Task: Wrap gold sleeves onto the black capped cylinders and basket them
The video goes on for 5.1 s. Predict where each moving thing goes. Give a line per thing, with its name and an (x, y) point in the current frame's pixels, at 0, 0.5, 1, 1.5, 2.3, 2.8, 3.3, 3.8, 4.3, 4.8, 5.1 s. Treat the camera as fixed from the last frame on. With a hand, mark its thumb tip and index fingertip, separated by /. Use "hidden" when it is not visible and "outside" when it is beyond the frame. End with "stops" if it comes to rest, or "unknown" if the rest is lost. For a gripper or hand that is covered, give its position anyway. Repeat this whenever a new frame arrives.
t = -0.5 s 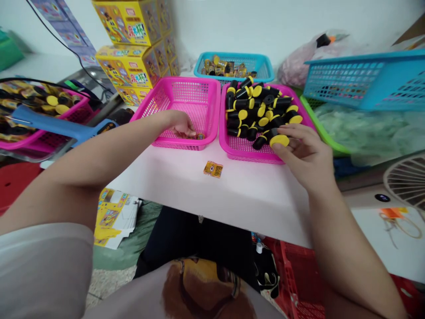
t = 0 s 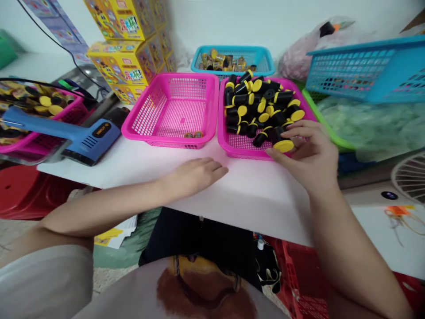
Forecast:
black cylinder with yellow cap: (282, 144) (281, 142) (263, 149) (246, 159) (227, 163) (226, 166) (222, 171) (221, 173) (220, 176) (225, 170) (192, 117)
gold printed sleeve: (212, 168) (211, 168) (232, 165) (232, 169) (223, 167) (226, 173) hidden hidden hidden (223, 176) (189, 118)
right hand: (267, 152)/(282, 136) (267, 149)/(279, 136) (265, 156)/(268, 139) (249, 170)/(250, 151) (228, 178)/(230, 161) (224, 181)/(223, 161) (226, 189)/(221, 173) (223, 187)/(218, 180) (228, 194)/(220, 176) (228, 188)/(224, 172) (257, 132)/(259, 132)

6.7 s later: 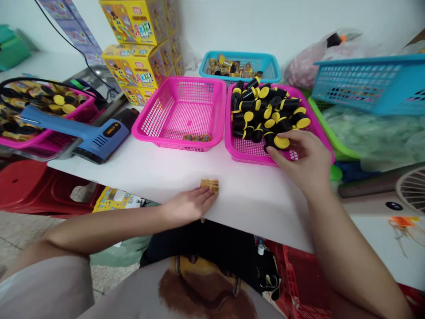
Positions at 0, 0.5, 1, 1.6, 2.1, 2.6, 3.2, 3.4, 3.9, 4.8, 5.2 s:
black cylinder with yellow cap: (279, 141) (270, 147) (258, 161) (241, 163) (237, 165) (239, 170) (233, 167) (231, 162) (171, 129) (179, 136) (179, 136)
black cylinder with yellow cap: hidden hidden hidden hidden hidden hidden hidden hidden (266, 141) (284, 141) (277, 149)
gold printed sleeve: (210, 188) (229, 160) (238, 169) (228, 163) (233, 166) (234, 174) (229, 171) (226, 166) (171, 130) (179, 136) (179, 136)
gold printed sleeve: hidden (212, 180) (212, 180) (212, 180) (212, 180) (212, 180) (212, 180) (212, 180) (212, 180) (210, 196) (215, 191)
left hand: (203, 202)/(214, 198) (237, 163)/(239, 161) (238, 174)/(244, 137) (241, 178)/(231, 124) (240, 175)/(243, 149) (253, 186)/(232, 164) (246, 181)/(231, 159) (242, 173)/(232, 156) (180, 127)/(176, 124) (212, 229)/(214, 204) (219, 189)/(227, 190)
right hand: (268, 149)/(274, 137) (265, 156)/(278, 136) (263, 163)/(263, 150) (245, 173)/(249, 158) (237, 172)/(247, 159) (232, 181)/(236, 161) (228, 180)/(228, 170) (230, 174)/(240, 153) (263, 146)/(262, 143) (274, 148)/(279, 142) (268, 157)/(278, 146)

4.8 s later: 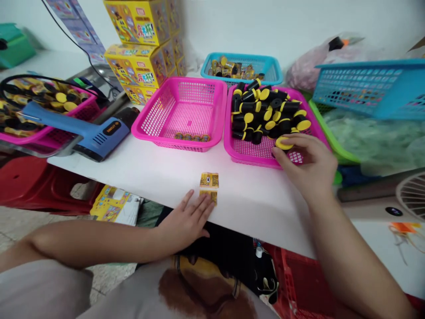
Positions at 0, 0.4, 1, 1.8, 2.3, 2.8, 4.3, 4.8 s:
black cylinder with yellow cap: (284, 143) (276, 151) (260, 165) (252, 168) (251, 166) (243, 172) (297, 178) (268, 174)
gold printed sleeve: (209, 197) (212, 191) (240, 173) (236, 172) (234, 167) (227, 170) (227, 168) (234, 178)
left hand: (210, 229)/(212, 205) (217, 189)/(225, 190) (240, 176)/(232, 183) (239, 176)/(231, 184) (245, 181)/(244, 175) (244, 184)/(239, 168) (237, 178)/(223, 172) (240, 175)/(225, 188)
right hand: (274, 150)/(279, 143) (267, 158)/(277, 148) (264, 165)/(274, 171) (256, 166)/(269, 172) (253, 167)/(269, 177) (242, 176)/(257, 185) (274, 191)/(292, 185) (272, 181)/(285, 183)

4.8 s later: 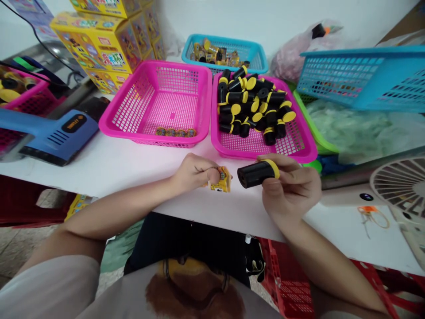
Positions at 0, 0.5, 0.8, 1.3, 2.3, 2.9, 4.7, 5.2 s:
black cylinder with yellow cap: (258, 173) (238, 170) (230, 170) (223, 175) (222, 185) (224, 170) (220, 177) (143, 121)
gold printed sleeve: (222, 179) (221, 175) (219, 172) (218, 176) (217, 187) (216, 173) (215, 180) (143, 124)
left hand: (229, 174)/(213, 187) (226, 168)/(216, 183) (235, 188)/(238, 168) (233, 191)/(235, 142) (242, 209)/(249, 159) (235, 178)/(224, 140) (235, 196)/(237, 161) (156, 124)/(151, 114)
right hand: (263, 181)/(275, 181) (241, 179)/(257, 183) (233, 181)/(247, 181) (236, 176)/(225, 166) (214, 196)/(214, 191) (227, 185)/(228, 157) (218, 195)/(217, 183) unknown

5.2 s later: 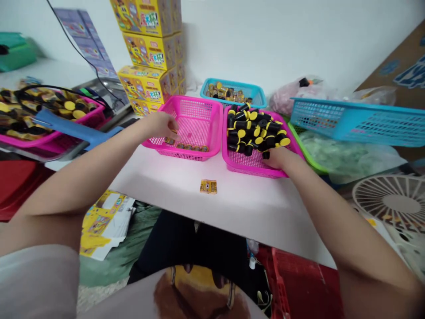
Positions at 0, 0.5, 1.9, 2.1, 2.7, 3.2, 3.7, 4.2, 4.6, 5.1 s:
black cylinder with yellow cap: hidden hidden (277, 160) (260, 163) (246, 168) (240, 174) (238, 173) (233, 178) (234, 176) (233, 181)
gold printed sleeve: (209, 186) (209, 186) (221, 175) (235, 168) (234, 175) (230, 179) (234, 180) (230, 183) (231, 181) (230, 185)
left hand: (179, 140)/(175, 132) (184, 134)/(182, 130) (225, 177)/(230, 174) (240, 172)/(241, 159) (235, 184)/(236, 147) (239, 188)/(235, 157) (246, 187)/(234, 161) (247, 195)/(243, 171) (246, 190)/(238, 165) (247, 196)/(241, 166)

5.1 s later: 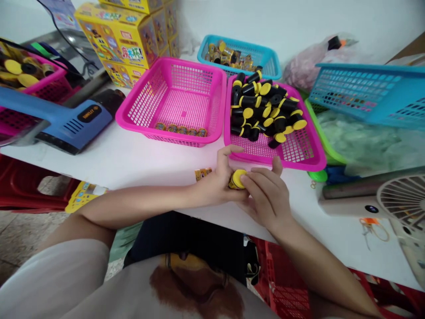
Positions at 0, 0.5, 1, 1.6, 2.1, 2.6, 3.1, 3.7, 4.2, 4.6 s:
black cylinder with yellow cap: (238, 180) (231, 187) (214, 145) (150, 120) (155, 125) stops
black cylinder with yellow cap: hidden hidden hidden (277, 137) (284, 141) (280, 143) (279, 142) (269, 165) (252, 164) (240, 165)
gold printed sleeve: (233, 183) (226, 189) (206, 145) (171, 131) (155, 125) stops
gold printed sleeve: (207, 189) (207, 189) (207, 189) (207, 189) (210, 189) (208, 193) (218, 175) (239, 159) (238, 162) (233, 164)
left hand: (252, 194)/(247, 157) (247, 212)/(257, 171) (225, 157)/(221, 145) (156, 126)/(153, 123) (204, 199)/(212, 183) (204, 204)/(218, 203) (225, 180)/(227, 174) (246, 154)/(222, 172) (247, 166)/(219, 170) (241, 178)/(233, 143)
right hand: (234, 194)/(233, 184) (238, 204)/(229, 195) (253, 167)/(263, 150) (271, 143)/(270, 137) (273, 144)/(281, 134) (270, 146)/(274, 137) (276, 149)/(280, 140) (268, 176)/(280, 162) (249, 175)/(259, 159) (246, 175)/(249, 157)

